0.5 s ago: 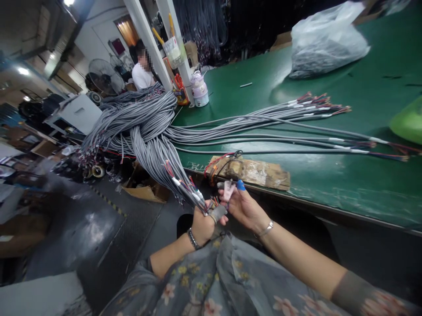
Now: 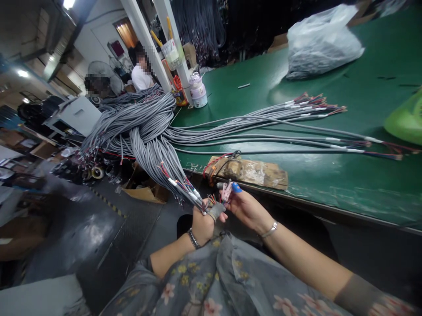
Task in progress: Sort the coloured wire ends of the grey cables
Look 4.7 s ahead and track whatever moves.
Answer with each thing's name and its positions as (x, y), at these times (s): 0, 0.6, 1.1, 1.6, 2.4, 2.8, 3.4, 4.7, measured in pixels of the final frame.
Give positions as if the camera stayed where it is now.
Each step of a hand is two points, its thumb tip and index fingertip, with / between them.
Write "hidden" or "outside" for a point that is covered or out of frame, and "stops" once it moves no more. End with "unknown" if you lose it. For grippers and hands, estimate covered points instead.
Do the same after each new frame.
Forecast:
left hand: (221, 203)/(220, 215) (220, 204)/(219, 215) (217, 202)/(217, 211) (221, 202)/(220, 211) (226, 211)/(221, 220) (221, 206)/(219, 218) (225, 202)/(224, 214) (220, 203)/(215, 216)
right hand: (232, 184)/(221, 189) (235, 182)/(222, 189) (231, 187)/(228, 195) (230, 183)/(221, 189) (220, 207)/(222, 210) (219, 205)/(222, 210) (232, 184)/(226, 198) unknown

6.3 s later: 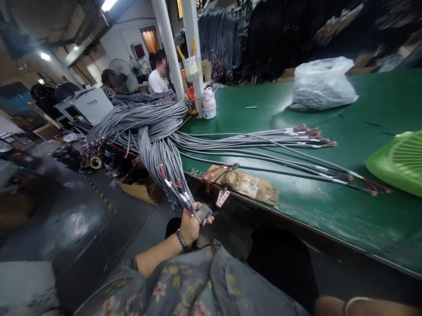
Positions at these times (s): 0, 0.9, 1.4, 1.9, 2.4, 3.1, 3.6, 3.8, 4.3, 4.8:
bunch of grey cables with coloured wire ends: (188, 202) (190, 203) (192, 205) (193, 206) (193, 213) (179, 233) (174, 211) (174, 212) (162, 226) (157, 221)
left hand: (208, 205)/(208, 214) (210, 208)/(211, 215) (211, 209)/(210, 216) (216, 214)/(214, 219) (222, 232)/(220, 224) (202, 237)/(207, 233) (188, 211)/(196, 215) (190, 213)/(198, 213) unknown

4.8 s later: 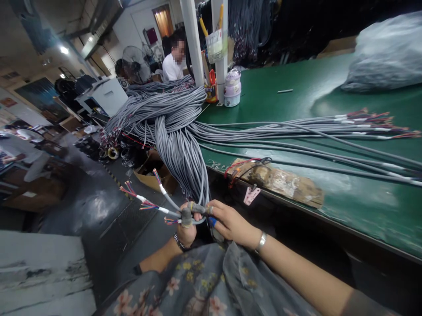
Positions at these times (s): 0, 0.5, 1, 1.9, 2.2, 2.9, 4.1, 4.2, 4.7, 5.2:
bunch of grey cables with coloured wire ends: (177, 213) (168, 210) (165, 205) (190, 207) (200, 207) (203, 204) (210, 197) stops
left hand: (184, 208)/(198, 218) (175, 205)/(191, 210) (176, 205)/(186, 206) (222, 218)/(227, 221) (232, 216)/(229, 223) (228, 206)/(230, 205) (238, 209)/(230, 215) stops
right hand: (213, 219)/(202, 217) (204, 211)/(196, 212) (205, 200)/(204, 206) unknown

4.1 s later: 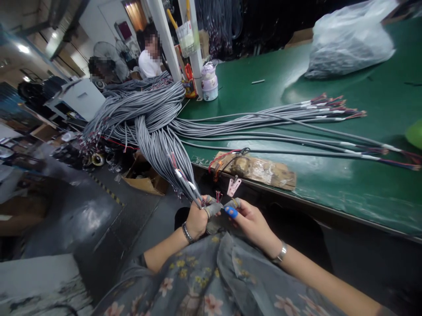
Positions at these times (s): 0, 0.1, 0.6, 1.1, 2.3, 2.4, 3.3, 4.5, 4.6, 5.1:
bunch of grey cables with coloured wire ends: (196, 195) (196, 195) (196, 196) (197, 198) (204, 188) (204, 188) (198, 196) (202, 198) (202, 202) (201, 199)
left hand: (223, 202)/(217, 209) (223, 203)/(217, 210) (221, 203)/(217, 210) (222, 205)/(217, 210) (230, 203)/(223, 207) (230, 203)/(222, 206) (226, 206)/(222, 212) (233, 206)/(227, 214) (234, 209)/(227, 217) (229, 202)/(225, 209)
right hand: (224, 208)/(227, 214) (224, 205)/(226, 211) (223, 202)/(226, 208) (220, 202)/(223, 204) (238, 179)/(228, 186) (238, 178)/(227, 185) (234, 180)/(227, 186) (240, 176)/(227, 183) (239, 178)/(226, 184) (241, 182)/(231, 191)

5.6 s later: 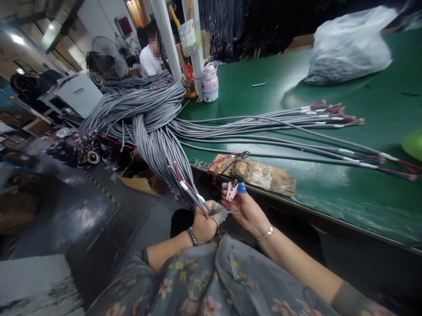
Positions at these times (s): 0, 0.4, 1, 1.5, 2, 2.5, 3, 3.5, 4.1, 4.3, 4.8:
bunch of grey cables with coloured wire ends: (200, 202) (196, 205) (199, 203) (197, 200) (196, 197) (201, 192) (203, 192) (199, 198) (201, 197) (202, 197) (198, 204)
right hand: (238, 183)/(226, 187) (234, 211)/(222, 203) (223, 209)/(224, 209) (222, 207)/(224, 210) (236, 204)/(227, 207) (238, 183)/(223, 189) (239, 182)/(223, 187) (236, 186)/(226, 187) (237, 182)/(224, 187) (235, 181)/(225, 187) (232, 210)/(224, 209)

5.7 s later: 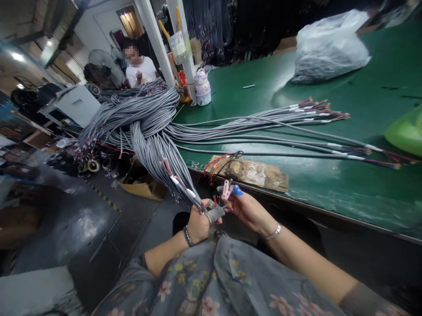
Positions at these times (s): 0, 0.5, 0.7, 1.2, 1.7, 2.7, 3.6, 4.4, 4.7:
left hand: (223, 207)/(219, 218) (227, 206)/(221, 216) (228, 206)/(221, 216) (225, 211)/(218, 221) (227, 212)/(222, 225) (219, 206)/(219, 224) (214, 204)/(216, 217) (222, 203)/(223, 213) (223, 205)/(223, 216)
right hand: (231, 188)/(223, 195) (235, 179)/(223, 190) (233, 179)/(223, 191) (226, 216)/(221, 211) (222, 210)/(223, 212) (217, 204)/(220, 207) (219, 207)/(222, 211) (233, 181)/(216, 187) (234, 181)/(222, 189)

